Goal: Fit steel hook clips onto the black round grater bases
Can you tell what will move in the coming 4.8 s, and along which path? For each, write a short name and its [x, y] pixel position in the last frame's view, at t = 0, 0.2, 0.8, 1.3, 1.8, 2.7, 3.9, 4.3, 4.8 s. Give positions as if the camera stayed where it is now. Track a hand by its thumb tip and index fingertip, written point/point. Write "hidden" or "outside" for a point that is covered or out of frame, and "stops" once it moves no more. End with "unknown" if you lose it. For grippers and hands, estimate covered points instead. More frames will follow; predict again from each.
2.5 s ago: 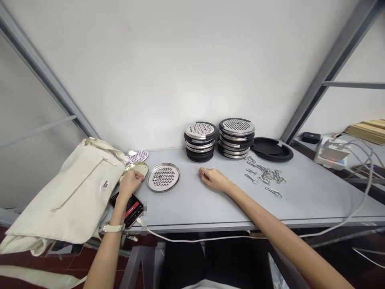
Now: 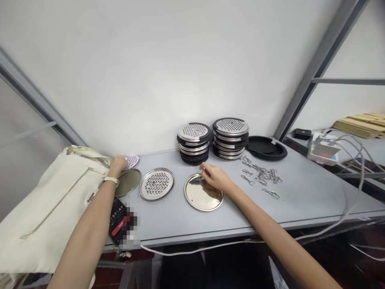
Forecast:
purple perforated disc: [131, 161] [131, 161] [131, 161] [135, 161] [132, 156] [176, 163] [205, 192] stops
left hand: [130, 159]/[127, 158] [124, 161]/[123, 163] [120, 165]/[119, 165] [139, 163]/[133, 162] [136, 161]/[132, 158] [169, 169]/[173, 166] [191, 183]/[196, 181] [189, 180]/[189, 179] [188, 180]/[189, 180]
right hand: [204, 172]/[200, 171] [204, 172]/[200, 171] [202, 174]/[200, 174] [203, 174]/[200, 174] [204, 173]/[201, 172] [207, 170]/[204, 169] [205, 173]/[203, 172] [201, 196]/[196, 184] [198, 195]/[195, 184]

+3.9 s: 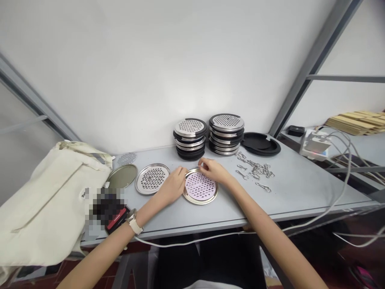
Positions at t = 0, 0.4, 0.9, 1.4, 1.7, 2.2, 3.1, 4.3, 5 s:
left hand: [186, 178]/[191, 176] [184, 175]/[185, 174] [184, 175]/[185, 175] [184, 176]/[185, 175] [184, 176]/[185, 175] [184, 177]/[184, 174] [184, 176]/[184, 174] [213, 200]/[212, 177] [214, 201]/[211, 177]
right hand: [200, 168]/[199, 167] [196, 190]/[192, 179] [193, 189]/[190, 178] [193, 190]/[190, 178] [192, 185]/[191, 178] [212, 176]/[211, 178] [214, 182]/[212, 178] stops

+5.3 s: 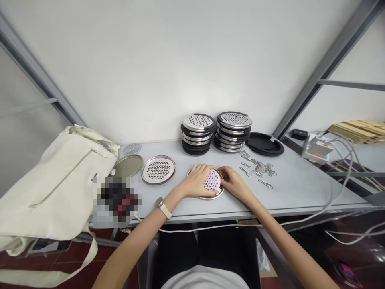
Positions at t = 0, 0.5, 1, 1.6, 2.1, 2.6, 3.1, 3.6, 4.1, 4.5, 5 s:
purple perforated disc: [209, 181] [209, 180] [210, 180] [210, 184] [210, 185] [209, 184] [210, 185] [210, 185] [208, 185] [204, 184] [202, 185]
left hand: [219, 194]/[217, 170] [219, 193]/[218, 170] [219, 194]/[218, 171] [219, 194]/[219, 177] [219, 195]/[218, 178] [219, 195]/[219, 179] [219, 195]/[219, 179] [219, 195]/[219, 179] [218, 189]/[217, 174] [185, 175]/[187, 170] [186, 180]/[186, 175]
right hand: [219, 178]/[217, 173] [220, 179]/[218, 173] [219, 176]/[218, 172] [224, 174]/[220, 172] [226, 178]/[222, 180] [226, 186]/[219, 183] [229, 188]/[218, 186] [227, 183]/[218, 186] [226, 180]/[219, 185] [218, 177]/[214, 174] [206, 176]/[209, 169]

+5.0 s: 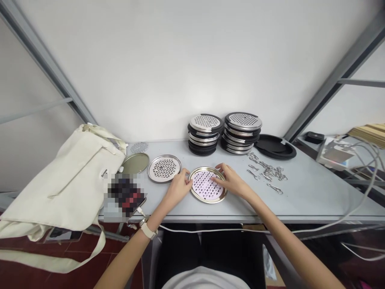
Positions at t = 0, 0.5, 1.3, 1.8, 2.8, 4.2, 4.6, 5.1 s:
perforated steel grater lid: [164, 169] [164, 169] [164, 169] [164, 169] [164, 161] [206, 185] stops
left hand: [191, 180]/[191, 175] [191, 180]/[191, 177] [190, 179]/[190, 177] [176, 177]/[177, 176] [170, 170]/[170, 171] [188, 183]/[186, 179] [186, 184]/[186, 180] [190, 181]/[187, 182]
right hand: [212, 177]/[215, 170] [209, 177]/[213, 172] [211, 174]/[213, 169] [217, 173]/[214, 174] [216, 177]/[211, 176] [222, 174]/[217, 174] stops

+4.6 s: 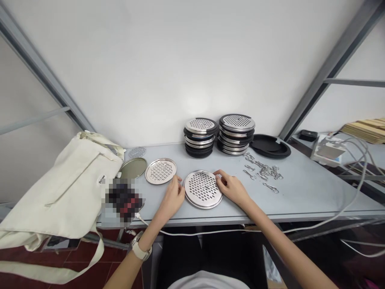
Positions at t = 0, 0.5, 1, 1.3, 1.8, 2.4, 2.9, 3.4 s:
left hand: [183, 186]/[183, 183] [187, 184]/[184, 185] [187, 184]/[183, 181] [186, 184]/[183, 181] [186, 188]/[183, 181] [202, 204]/[206, 190] stops
right hand: [218, 177]/[214, 177] [217, 176]/[214, 174] [216, 177]/[214, 173] [217, 175]/[215, 172] [248, 178]/[247, 176] [252, 182]/[248, 175] [249, 183]/[246, 180] [249, 183]/[246, 181]

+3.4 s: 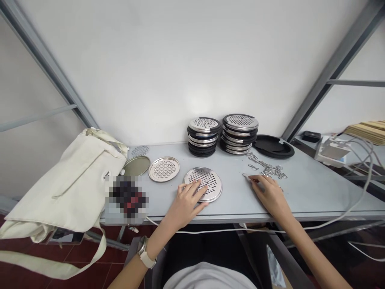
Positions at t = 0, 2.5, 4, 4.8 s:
black round grater base: [273, 146] [218, 163] [188, 181] [188, 181]
right hand: [253, 182]/[249, 180] [224, 181]/[224, 182] [210, 176]/[210, 173] [207, 178]/[208, 175]

